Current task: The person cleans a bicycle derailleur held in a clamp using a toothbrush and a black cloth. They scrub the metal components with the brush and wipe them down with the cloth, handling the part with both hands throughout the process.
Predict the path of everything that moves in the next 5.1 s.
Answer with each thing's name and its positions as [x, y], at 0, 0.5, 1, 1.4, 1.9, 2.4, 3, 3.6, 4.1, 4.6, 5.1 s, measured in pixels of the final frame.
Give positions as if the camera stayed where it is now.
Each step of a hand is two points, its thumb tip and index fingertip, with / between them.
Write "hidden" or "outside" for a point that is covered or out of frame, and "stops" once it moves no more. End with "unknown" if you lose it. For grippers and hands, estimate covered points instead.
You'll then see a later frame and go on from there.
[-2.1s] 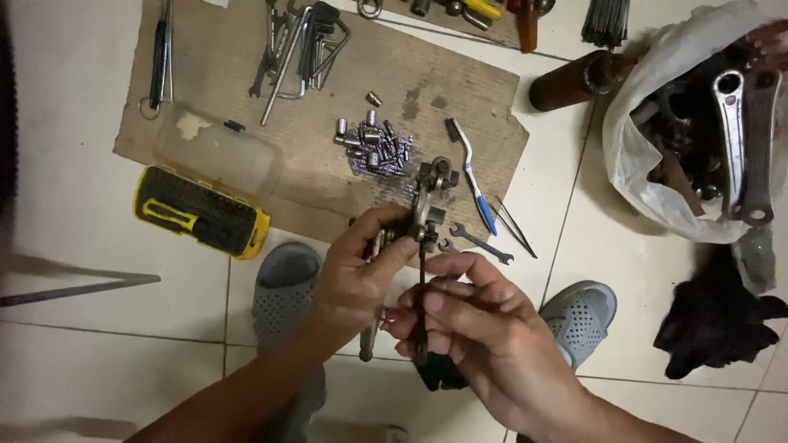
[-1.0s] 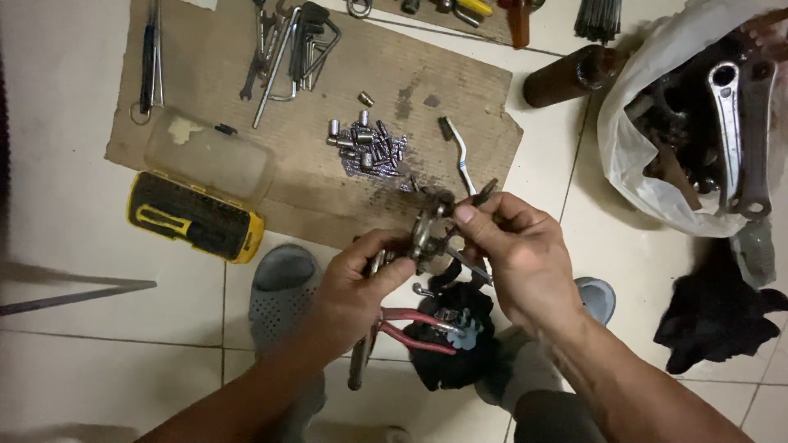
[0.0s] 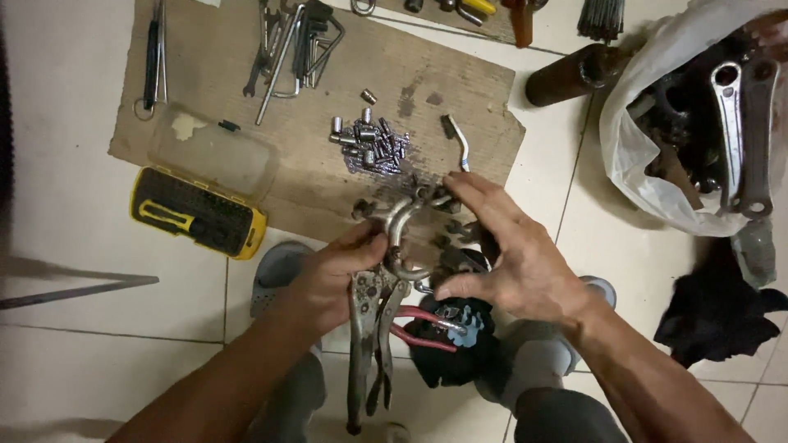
metal bicycle brake caliper: [410, 231] [411, 241] [412, 245] [413, 243] [409, 249] [411, 247] [414, 239] [413, 240] [397, 197] stops
steel locking pliers: [371, 338] [365, 347] [364, 352] [363, 344] [358, 352] [363, 350] [366, 344] [367, 345] [358, 326] [371, 327] [370, 333]
dark open-end wrench: [474, 234] [470, 259] [470, 258] [470, 256] [470, 261] [471, 263] [465, 252] [462, 250] [452, 245] [433, 248] [412, 253]
left hand: [386, 243]/[399, 236] [383, 236]/[405, 254] [386, 243]/[402, 256] [390, 238]/[405, 253] [387, 246]/[406, 258] [388, 244]/[411, 253] [390, 236]/[410, 245] [390, 236]/[420, 243] [377, 215]/[388, 213] [371, 197]/[381, 215] [374, 191]/[384, 212]
right hand: [440, 302]/[448, 185] [452, 312]/[462, 206] [461, 305]/[457, 221] [461, 309]/[460, 210] [457, 292]/[447, 237] [448, 303]/[453, 209] [444, 303]/[454, 203] [459, 277]/[452, 210] [457, 260]/[456, 233] [450, 281]/[446, 252] [423, 308]/[428, 278]

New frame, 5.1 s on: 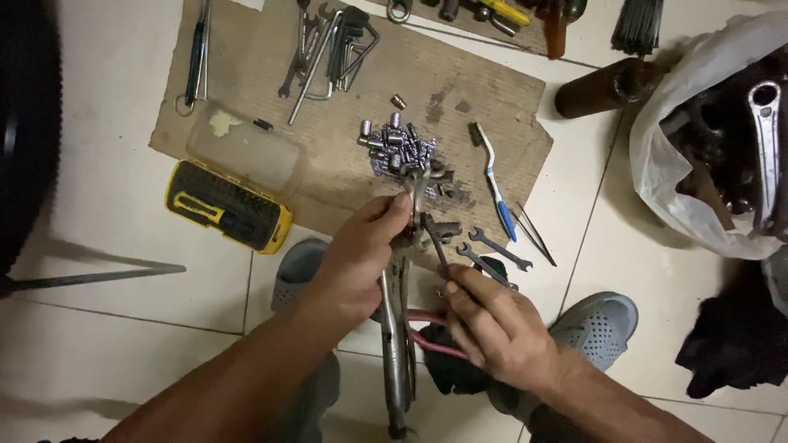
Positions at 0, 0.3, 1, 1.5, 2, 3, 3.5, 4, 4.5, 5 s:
metal bicycle brake caliper: [422, 202] [429, 206] [424, 193] [420, 193] [423, 197] [447, 210] [451, 215] [457, 220] [457, 209] [443, 223]
steel locking pliers: [395, 335] [390, 334] [396, 325] [395, 323] [396, 323] [401, 328] [402, 334] [398, 332] [398, 319] [381, 336]
dark open-end wrench: [442, 258] [451, 255] [433, 261] [450, 257] [481, 246] [463, 293] [463, 278] [458, 284] [467, 289] [542, 240]
left hand: [406, 195]/[415, 216] [411, 202]/[425, 206] [405, 201]/[410, 217] [400, 200]/[408, 219] [405, 202]/[414, 215] [428, 216]/[439, 226] [435, 220]/[451, 220] [438, 226]/[442, 242] [434, 222]/[436, 236] [419, 216]/[439, 218]
right hand: [450, 313]/[458, 284] [467, 298]/[460, 281] [427, 319]/[436, 289] [457, 300]/[460, 281] [505, 267]/[507, 245] [458, 269]/[461, 258] [461, 266]/[457, 247] [455, 275]/[458, 249] [449, 293]/[448, 292] [561, 238]/[570, 204]

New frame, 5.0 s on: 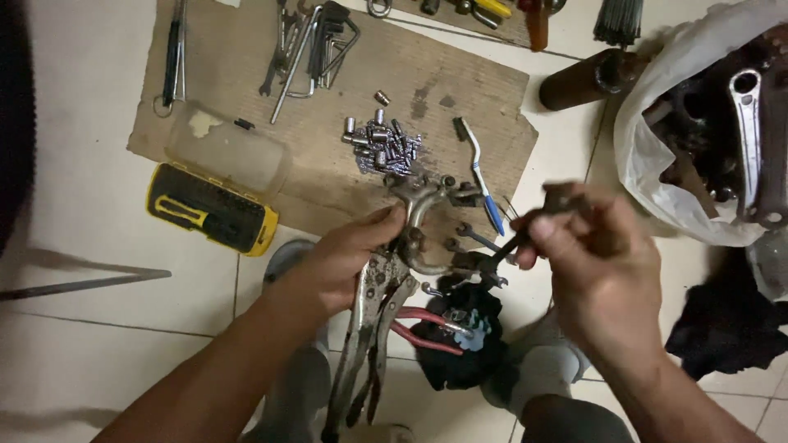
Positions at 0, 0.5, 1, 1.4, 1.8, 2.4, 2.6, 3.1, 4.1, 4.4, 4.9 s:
metal bicycle brake caliper: [426, 219] [449, 240] [450, 257] [470, 233] [458, 219] [455, 221] [458, 221] [461, 223] [447, 226] stops
steel locking pliers: [367, 335] [368, 330] [363, 338] [349, 348] [366, 332] [371, 328] [366, 328] [362, 329] [374, 329] [377, 329] [384, 324]
dark open-end wrench: [523, 234] [497, 207] [466, 254] [427, 262] [425, 279] [436, 272] [443, 272] [449, 273] [487, 204] [490, 205] [488, 225]
left hand: [401, 212]/[423, 214] [440, 221]/[449, 238] [455, 254]/[465, 255] [449, 230]/[457, 244] [446, 214]/[449, 229] [438, 227]/[444, 229] [439, 230]/[445, 232] [444, 235]/[453, 232] [435, 240]/[439, 235] [437, 239]/[440, 235] [437, 230]/[435, 221]
right hand: [541, 231]/[550, 197] [509, 211]/[513, 154] [442, 258]/[418, 216] [390, 310]/[360, 310] [400, 339]/[367, 334] [440, 324]/[422, 312] [447, 322]/[448, 313] [449, 320]/[422, 289] [483, 207]/[486, 209] [482, 203]/[491, 209] [493, 209]/[515, 208]

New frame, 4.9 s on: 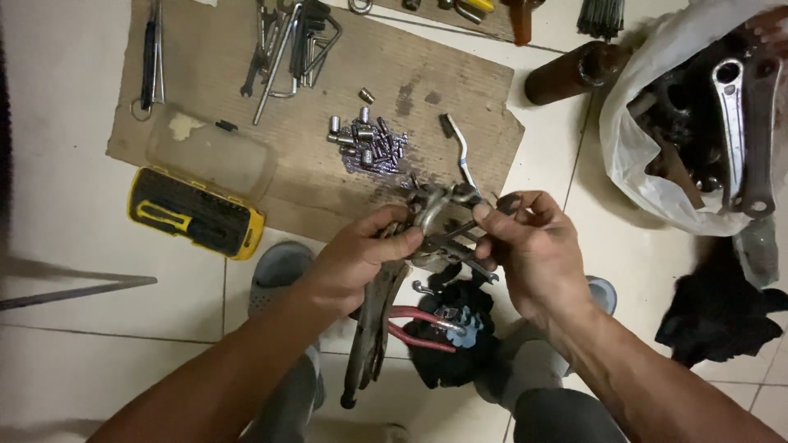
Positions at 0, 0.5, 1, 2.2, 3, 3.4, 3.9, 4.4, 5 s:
metal bicycle brake caliper: [435, 220] [431, 218] [422, 213] [400, 197] [398, 215] [402, 222] [406, 230] [404, 215] [380, 189]
steel locking pliers: [372, 326] [372, 326] [371, 326] [366, 308] [352, 320] [349, 329] [347, 334] [363, 323] [368, 316]
dark open-end wrench: [474, 223] [465, 236] [458, 249] [456, 250] [465, 236] [468, 238] [467, 238] [470, 239] [428, 264]
left hand: [423, 229]/[421, 220] [418, 225]/[418, 218] [405, 223]/[407, 219] [390, 206]/[393, 195] [373, 211]/[391, 200] [381, 220]/[404, 222] [385, 225]/[405, 231] [385, 216]/[404, 230] [354, 184]/[365, 194]
right hand: [478, 206]/[501, 204] [472, 220]/[494, 234] [462, 236]/[485, 255] [476, 253]/[476, 270] [418, 286]/[447, 177] [430, 285]/[447, 199] [439, 267]/[514, 250] [435, 276]/[444, 174] [432, 283]/[435, 283]

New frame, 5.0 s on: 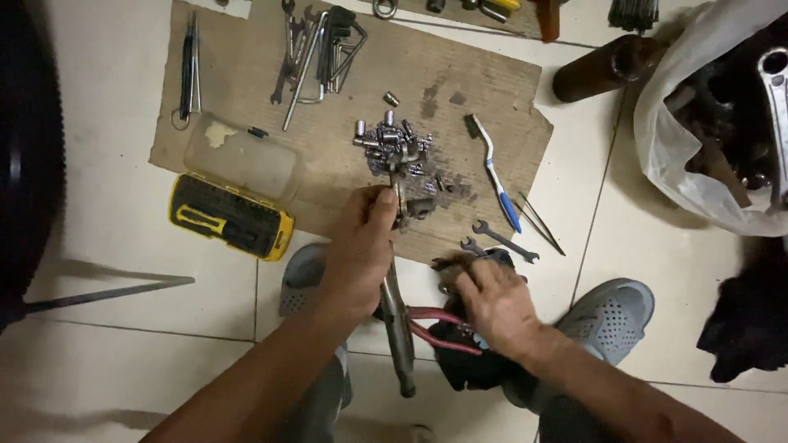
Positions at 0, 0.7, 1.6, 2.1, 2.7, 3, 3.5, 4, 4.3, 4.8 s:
metal bicycle brake caliper: [405, 192] [392, 194] [402, 205] [407, 206] [406, 206] [412, 209] stops
steel locking pliers: [395, 317] [402, 319] [395, 317] [394, 318] [395, 320] [380, 329] [370, 331] stops
dark open-end wrench: [453, 266] [462, 246] [418, 244] [419, 247] [418, 260] [422, 268] [421, 284] [421, 265] [415, 265] [415, 273]
left hand: [381, 188]/[390, 197] [383, 207]/[390, 218] [391, 208]/[394, 230] [394, 209]/[394, 232] [399, 214]/[395, 230] [405, 220]/[403, 224] [408, 217]/[401, 225] [408, 216]/[400, 229] [407, 212]/[400, 223] [405, 221]/[400, 223]
right hand: [458, 284]/[460, 285] [461, 263]/[468, 262] [416, 258]/[416, 247] [416, 258]/[417, 243] [408, 268]/[415, 263] [414, 264]/[416, 256] [411, 286]/[412, 272] [406, 270]/[409, 254] [404, 276]/[407, 261] [409, 271]/[411, 264]

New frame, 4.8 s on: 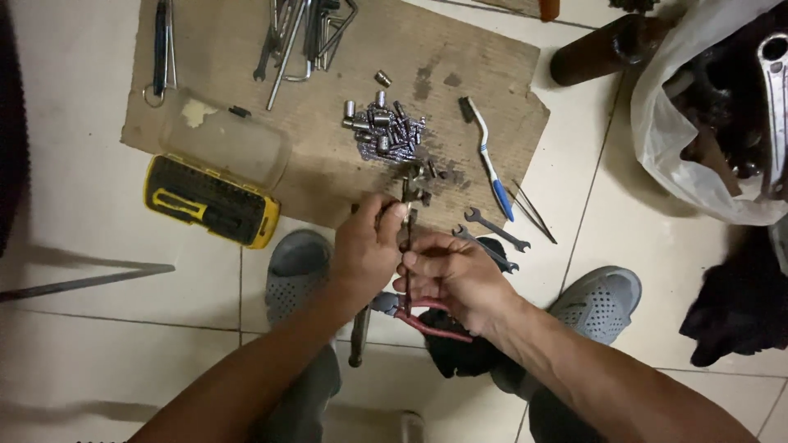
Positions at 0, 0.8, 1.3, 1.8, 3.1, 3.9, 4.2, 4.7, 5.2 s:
metal bicycle brake caliper: [411, 194] [411, 194] [394, 193] [374, 200] [404, 199] [412, 195] stops
steel locking pliers: [361, 322] [361, 321] [357, 300] [356, 297] [371, 304] [372, 312] [372, 313] stops
dark open-end wrench: [409, 261] [407, 240] [422, 262] [442, 255] [442, 255] hidden hidden hidden hidden
left hand: [399, 207]/[393, 209] [400, 204]/[394, 207] [380, 198]/[379, 217] [351, 207]/[352, 190] [384, 199]/[394, 214] [396, 202]/[405, 213] [395, 194]/[403, 215] [394, 194]/[406, 209] [401, 199]/[407, 208]
right hand: [403, 259]/[404, 252] [400, 246]/[404, 239] [433, 278]/[431, 276] [461, 241]/[471, 236] [450, 215]/[449, 207] [422, 230]/[417, 215] [425, 225]/[416, 211] [427, 228]/[422, 216] [427, 234]/[425, 224]

